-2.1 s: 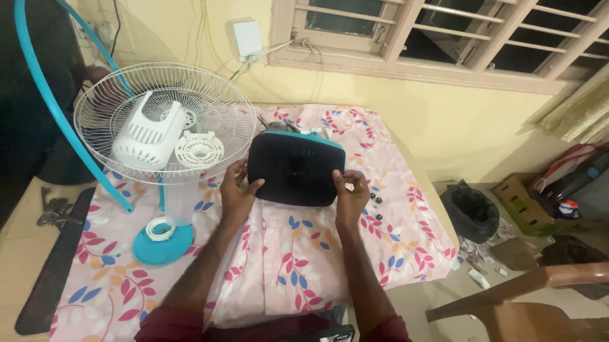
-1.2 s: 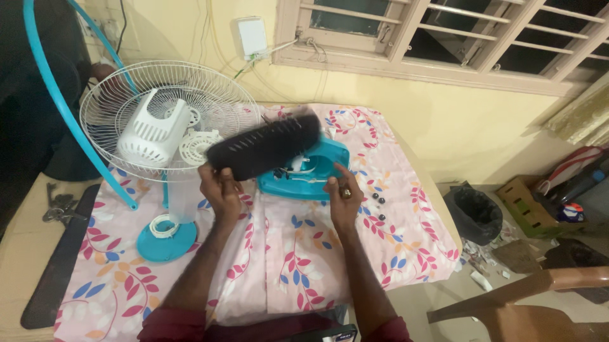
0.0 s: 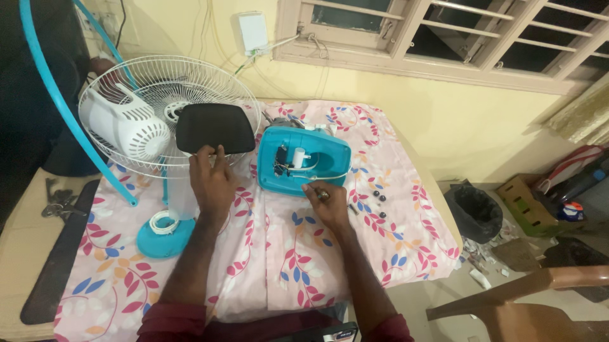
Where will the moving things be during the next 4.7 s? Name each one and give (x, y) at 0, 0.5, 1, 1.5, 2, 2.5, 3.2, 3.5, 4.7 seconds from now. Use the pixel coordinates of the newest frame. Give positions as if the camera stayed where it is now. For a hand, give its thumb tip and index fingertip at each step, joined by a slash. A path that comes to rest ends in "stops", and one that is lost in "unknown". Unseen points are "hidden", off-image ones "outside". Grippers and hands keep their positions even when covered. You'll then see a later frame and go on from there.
yellow-handled screwdriver: (323, 194) (346, 186) (351, 181) (334, 184) (316, 187) (297, 190) stops
left hand: (225, 167)/(223, 148) (251, 169)/(250, 152) (263, 182)/(259, 167) (264, 185)/(260, 166) (262, 182)/(260, 166) (264, 186)/(272, 167) (276, 188)/(279, 182) (275, 186)/(278, 179) (276, 188)/(279, 177)
right hand: (304, 188)/(307, 189) (335, 176)/(346, 174) (344, 173)/(347, 166) (353, 177)/(350, 175) (312, 179)/(312, 178) (295, 197)/(298, 187) (294, 193)/(294, 198) stops

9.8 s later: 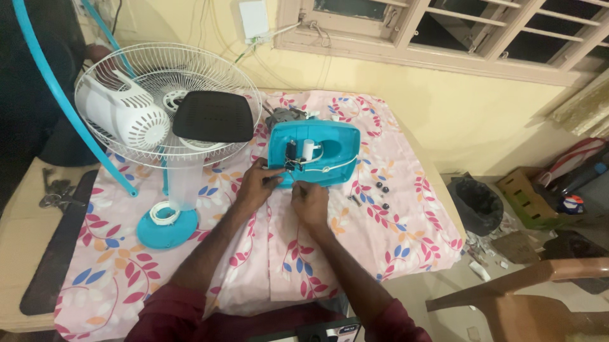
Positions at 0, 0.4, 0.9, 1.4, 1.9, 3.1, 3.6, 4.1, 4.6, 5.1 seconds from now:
yellow-handled screwdriver: (296, 182) (294, 179) (295, 182) (295, 180) (295, 195) (296, 185) (293, 180) (295, 184) (290, 196) (293, 179)
right hand: (298, 185)/(295, 187) (298, 185)/(297, 185) (294, 189)/(289, 191) (295, 188)/(296, 187) (293, 193)/(287, 189) (295, 183)/(299, 183) (295, 191)/(292, 189) (299, 191)/(291, 183) (289, 193)/(282, 191) (295, 183)/(296, 180)

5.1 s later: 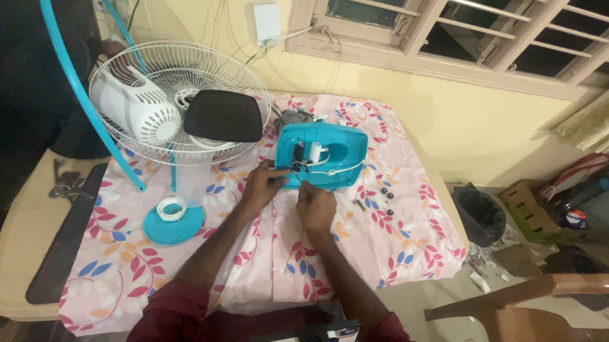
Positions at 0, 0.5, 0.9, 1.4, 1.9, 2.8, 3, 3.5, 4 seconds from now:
right hand: (302, 186)/(303, 183) (307, 189)/(301, 192) (304, 198)/(302, 189) (304, 188)/(305, 182) (301, 202)/(296, 201) (302, 197)/(294, 197) (306, 200)/(305, 187) (308, 199)/(301, 203) (300, 193)/(296, 197)

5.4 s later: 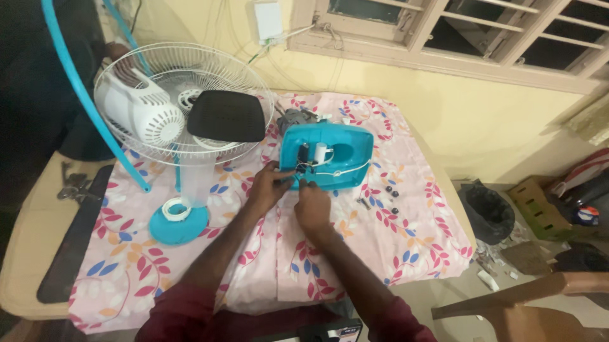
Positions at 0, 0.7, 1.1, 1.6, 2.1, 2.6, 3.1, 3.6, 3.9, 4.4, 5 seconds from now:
yellow-handled screwdriver: (306, 181) (308, 191) (309, 202) (307, 202) (308, 192) (310, 192) (308, 189) (309, 191) (307, 188) (305, 184) (306, 193)
right hand: (302, 198)/(302, 182) (309, 195)/(305, 192) (307, 200)/(307, 195) (304, 198)/(304, 195) (305, 192)/(307, 196) (309, 191)/(314, 182) (310, 191)/(306, 196) (306, 188)/(308, 190) (313, 191)/(305, 198) (307, 191)/(307, 191) (306, 196)/(300, 197)

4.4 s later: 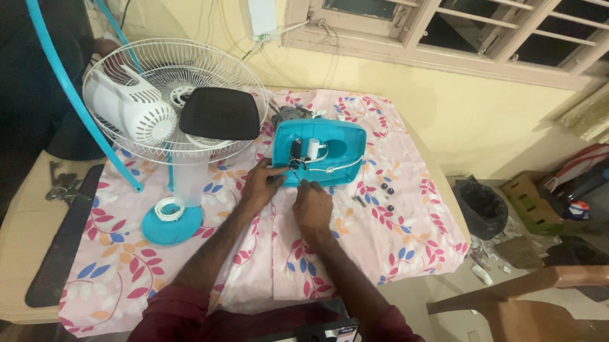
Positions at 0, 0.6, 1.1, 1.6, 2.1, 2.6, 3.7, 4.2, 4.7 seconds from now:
yellow-handled screwdriver: (299, 181) (300, 190) (296, 193) (301, 185) (301, 184) (298, 180) (306, 194) (298, 187) (301, 186)
right hand: (301, 187)/(300, 188) (299, 192)/(294, 194) (298, 191)/(284, 195) (303, 192)/(300, 188) (307, 188)/(302, 189) (297, 188)/(299, 188) (300, 187)/(302, 181) (297, 187)/(297, 186) (300, 191)/(302, 186)

